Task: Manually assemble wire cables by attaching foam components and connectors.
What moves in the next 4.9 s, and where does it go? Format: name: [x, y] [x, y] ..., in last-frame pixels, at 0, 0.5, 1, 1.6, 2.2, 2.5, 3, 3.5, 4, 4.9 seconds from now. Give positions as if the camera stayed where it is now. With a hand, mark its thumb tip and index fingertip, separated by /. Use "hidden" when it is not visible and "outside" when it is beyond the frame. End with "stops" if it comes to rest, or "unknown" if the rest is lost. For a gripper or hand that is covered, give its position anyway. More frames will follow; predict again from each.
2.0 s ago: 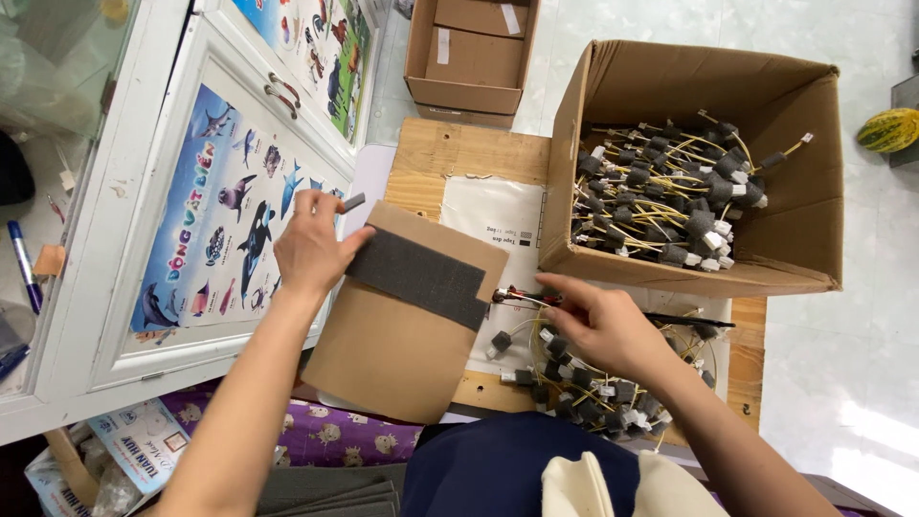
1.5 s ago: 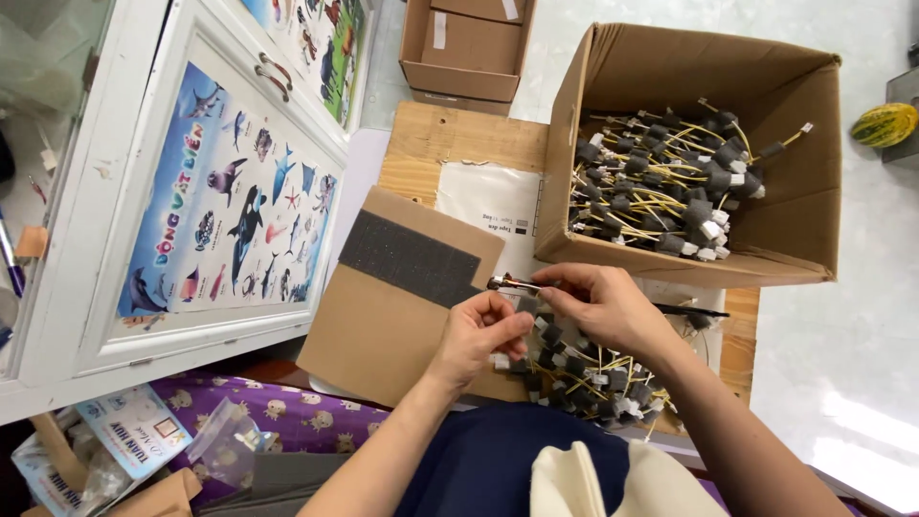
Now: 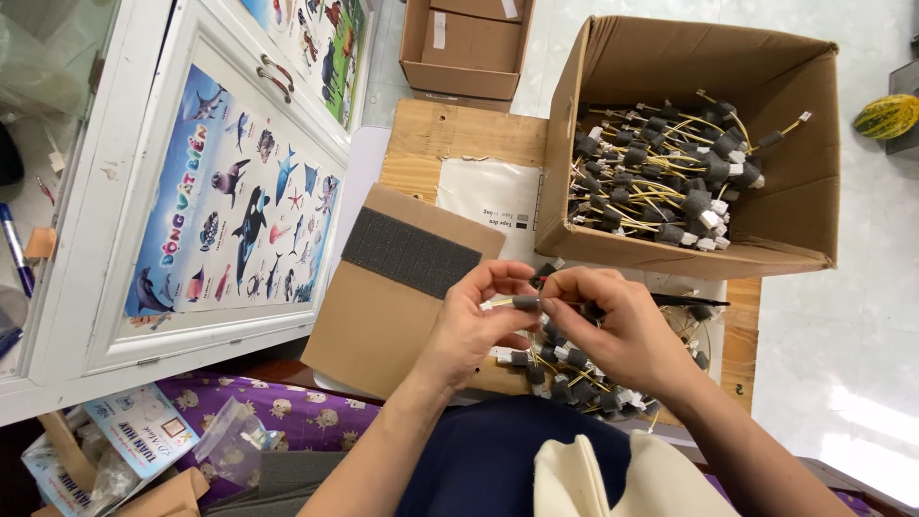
yellow wire cable with white connectors: [537, 303] [548, 300] [556, 304] hidden hidden hidden hidden hidden hidden hidden
yellow wire cable with white connectors: hidden hidden hidden [529, 318] [524, 287] [527, 287] [535, 281] [535, 281] [543, 286] [546, 307]
small gray foam piece: hidden hidden hidden hidden hidden [470, 262] [472, 273] [523, 293] [530, 287] [537, 305]
left hand: [531, 308]/[531, 276] [508, 298]/[519, 251] [548, 315]/[543, 275] [519, 340]/[516, 335] [473, 283]/[474, 276] [465, 281]/[473, 257] [469, 283]/[456, 270] [513, 300]/[513, 297] [497, 285]/[535, 301] [484, 264]/[517, 263]
right hand: [552, 305]/[552, 301] [559, 315]/[560, 307] [566, 310]/[560, 324] [560, 317]/[554, 313] [526, 288]/[523, 276] [532, 292]/[533, 270] [544, 288]/[541, 277] [545, 288]/[543, 275] [551, 283]/[550, 272] [573, 334]/[557, 309]

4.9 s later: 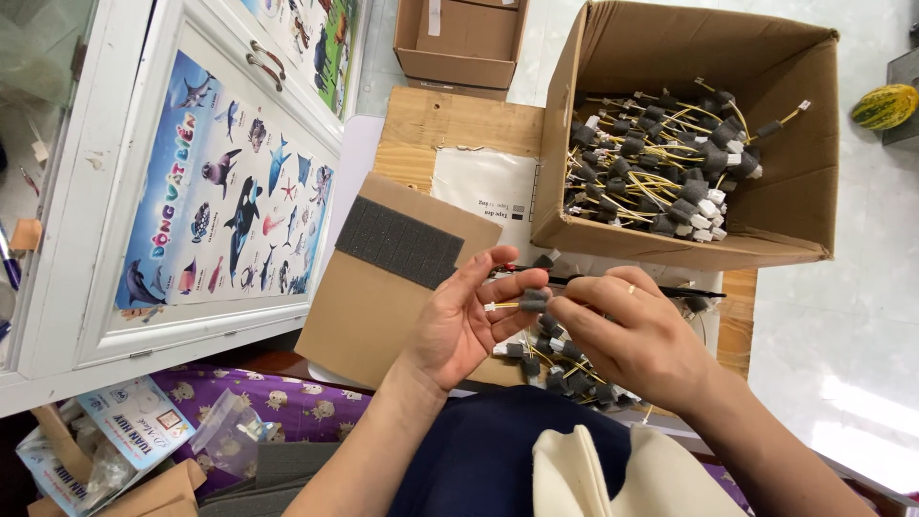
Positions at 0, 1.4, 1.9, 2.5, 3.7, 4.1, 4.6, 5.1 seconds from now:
yellow wire cable with white connectors: hidden hidden [530, 296] [521, 299] [522, 268] [534, 271] stops
small gray foam piece: hidden hidden hidden hidden hidden [456, 233] [517, 282] [524, 275]
left hand: [480, 258]/[513, 257] [546, 316]/[539, 267] [530, 324]/[520, 319] [517, 320]/[518, 316] [439, 262]/[462, 236] [455, 265]/[445, 230] [505, 291]/[503, 287] [516, 286]/[514, 288]
right hand: [570, 329]/[554, 305] [567, 309]/[574, 303] [605, 252]/[586, 229] [554, 325]/[549, 304] [548, 277]/[522, 258] [545, 279]/[537, 242] [543, 277]/[536, 263] [545, 276]/[537, 262]

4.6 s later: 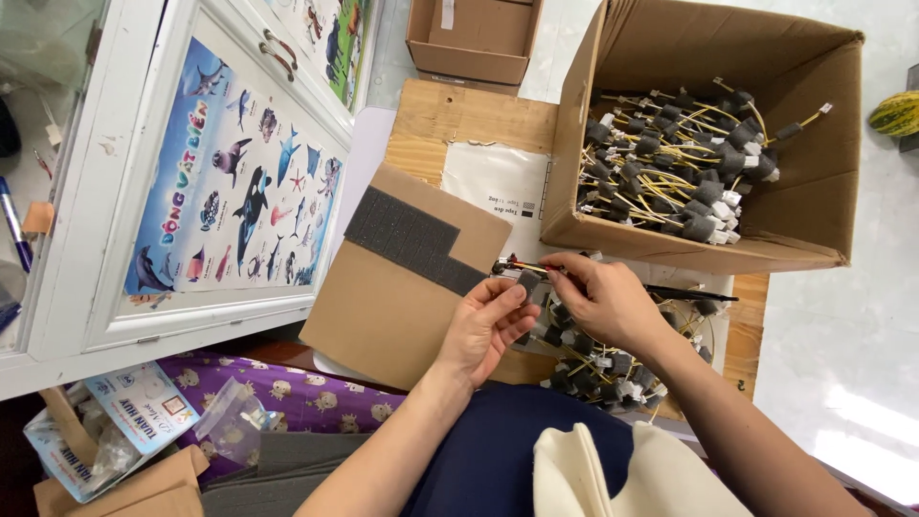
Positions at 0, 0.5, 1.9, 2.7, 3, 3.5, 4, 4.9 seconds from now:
yellow wire cable with white connectors: [540, 269] [545, 267] [549, 274] [557, 297] [550, 311] [561, 305] hidden hidden
yellow wire cable with white connectors: hidden hidden hidden hidden hidden hidden [544, 337] [533, 268]
small gray foam piece: [527, 283] [534, 276] [529, 275] [547, 297] [535, 310] hidden hidden hidden
left hand: [515, 291]/[513, 287] [526, 287]/[524, 289] [526, 267]/[523, 272] [542, 306]/[553, 274] [504, 263]/[543, 275] [555, 308]/[561, 273] [529, 341]/[523, 325] [520, 328]/[514, 321]
right hand: [554, 279]/[547, 264] [555, 278]/[548, 263] [552, 283]/[556, 269] [568, 299]/[567, 292] [574, 318]/[555, 305] [570, 305]/[577, 308] [600, 299]/[594, 308] [549, 279]/[531, 253]

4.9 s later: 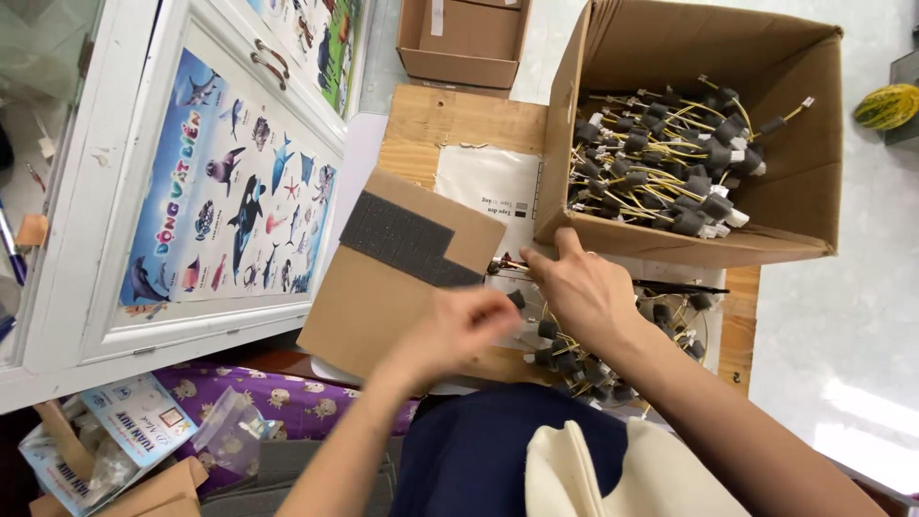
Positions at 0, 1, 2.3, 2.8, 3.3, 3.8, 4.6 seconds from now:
yellow wire cable with white connectors: [527, 267] [537, 267] [547, 286] [548, 291] [549, 301] [611, 258] hidden
small gray foam piece: hidden [505, 290] [534, 286] [534, 290] [533, 301] [588, 254] hidden
left hand: [515, 326]/[509, 319] [484, 294]/[478, 276] [529, 287]/[545, 268] [534, 307]/[542, 297] [504, 272]/[535, 254] [547, 288]/[538, 247] [538, 301]/[533, 287]
right hand: [543, 277]/[525, 252] [546, 275]/[544, 262] [561, 296]/[555, 282] [565, 302]/[561, 288] [561, 320]/[555, 302] [622, 252]/[616, 252] [563, 299]/[554, 285]

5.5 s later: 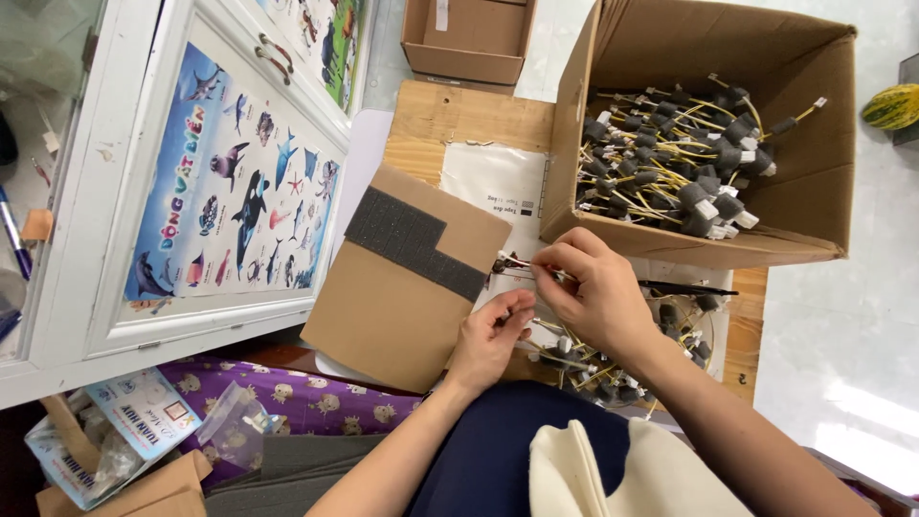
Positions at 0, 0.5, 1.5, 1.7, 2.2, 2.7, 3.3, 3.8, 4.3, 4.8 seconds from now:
yellow wire cable with white connectors: [534, 266] [540, 266] [543, 267] [549, 268] [550, 267] [555, 292] [559, 297] [628, 218] hidden hidden
yellow wire cable with white connectors: hidden hidden hidden hidden hidden hidden hidden hidden [534, 298] [527, 262]
small gray foam piece: hidden [437, 225] [531, 283] [532, 272] [535, 275] [542, 299] [540, 297] [603, 207] hidden hidden
left hand: [525, 312]/[531, 298] [433, 250]/[453, 213] [518, 291]/[517, 284] [522, 284]/[520, 279] [517, 275]/[545, 309] [535, 303]/[548, 276] [535, 310]/[540, 242] [532, 302]/[537, 266] [519, 336]/[516, 337] [510, 308]/[516, 307]
right hand: [536, 274]/[538, 266] [542, 273]/[549, 256] [551, 273]/[546, 262] [553, 273]/[547, 261] [560, 269]/[562, 260] [566, 303]/[562, 286] [566, 309]/[566, 299] [631, 221]/[625, 214] [557, 346]/[552, 342] [528, 270]/[523, 259]

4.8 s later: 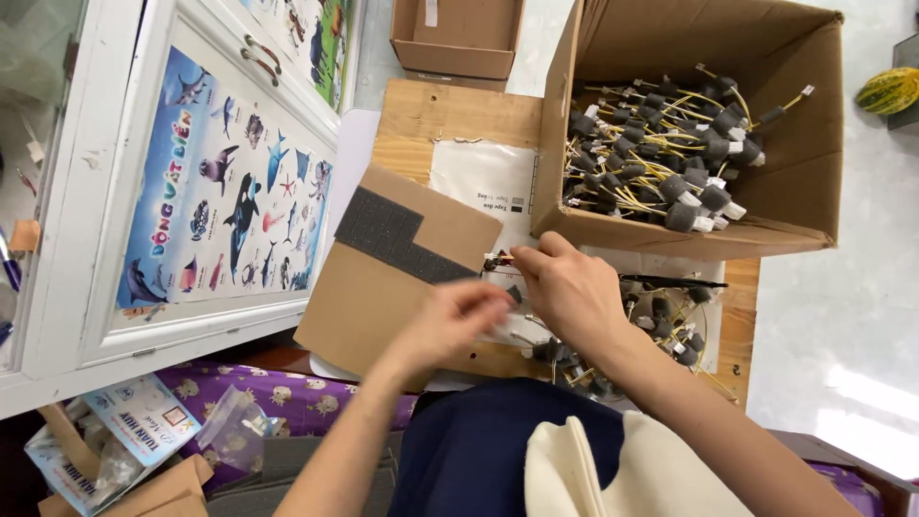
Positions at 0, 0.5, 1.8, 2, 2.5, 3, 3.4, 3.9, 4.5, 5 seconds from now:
yellow wire cable with white connectors: [517, 261] [531, 266] [534, 262] [534, 261] [532, 261] [542, 281] [534, 288] [548, 293] [602, 174] [602, 174]
yellow wire cable with white connectors: hidden hidden hidden hidden hidden hidden hidden hidden [560, 331] [555, 297]
small gray foam piece: hidden [412, 230] [527, 276] [521, 272] [520, 274] [529, 294] [522, 278] [535, 293] [585, 170] [585, 170]
left hand: [501, 307]/[508, 306] [408, 243]/[407, 227] [514, 282]/[512, 283] [513, 280]/[509, 281] [505, 273]/[498, 275] [522, 284]/[537, 271] [483, 252]/[517, 240] [538, 315]/[512, 214] [562, 333]/[551, 313] [569, 355]/[556, 336]
right hand: [518, 269]/[513, 258] [537, 280]/[525, 244] [542, 270]/[543, 257] [543, 270]/[546, 258] [543, 271]/[546, 261] [550, 288]/[546, 277] [548, 304]/[542, 286] [559, 285]/[561, 304] [613, 191]/[622, 161] [556, 287]/[540, 314]

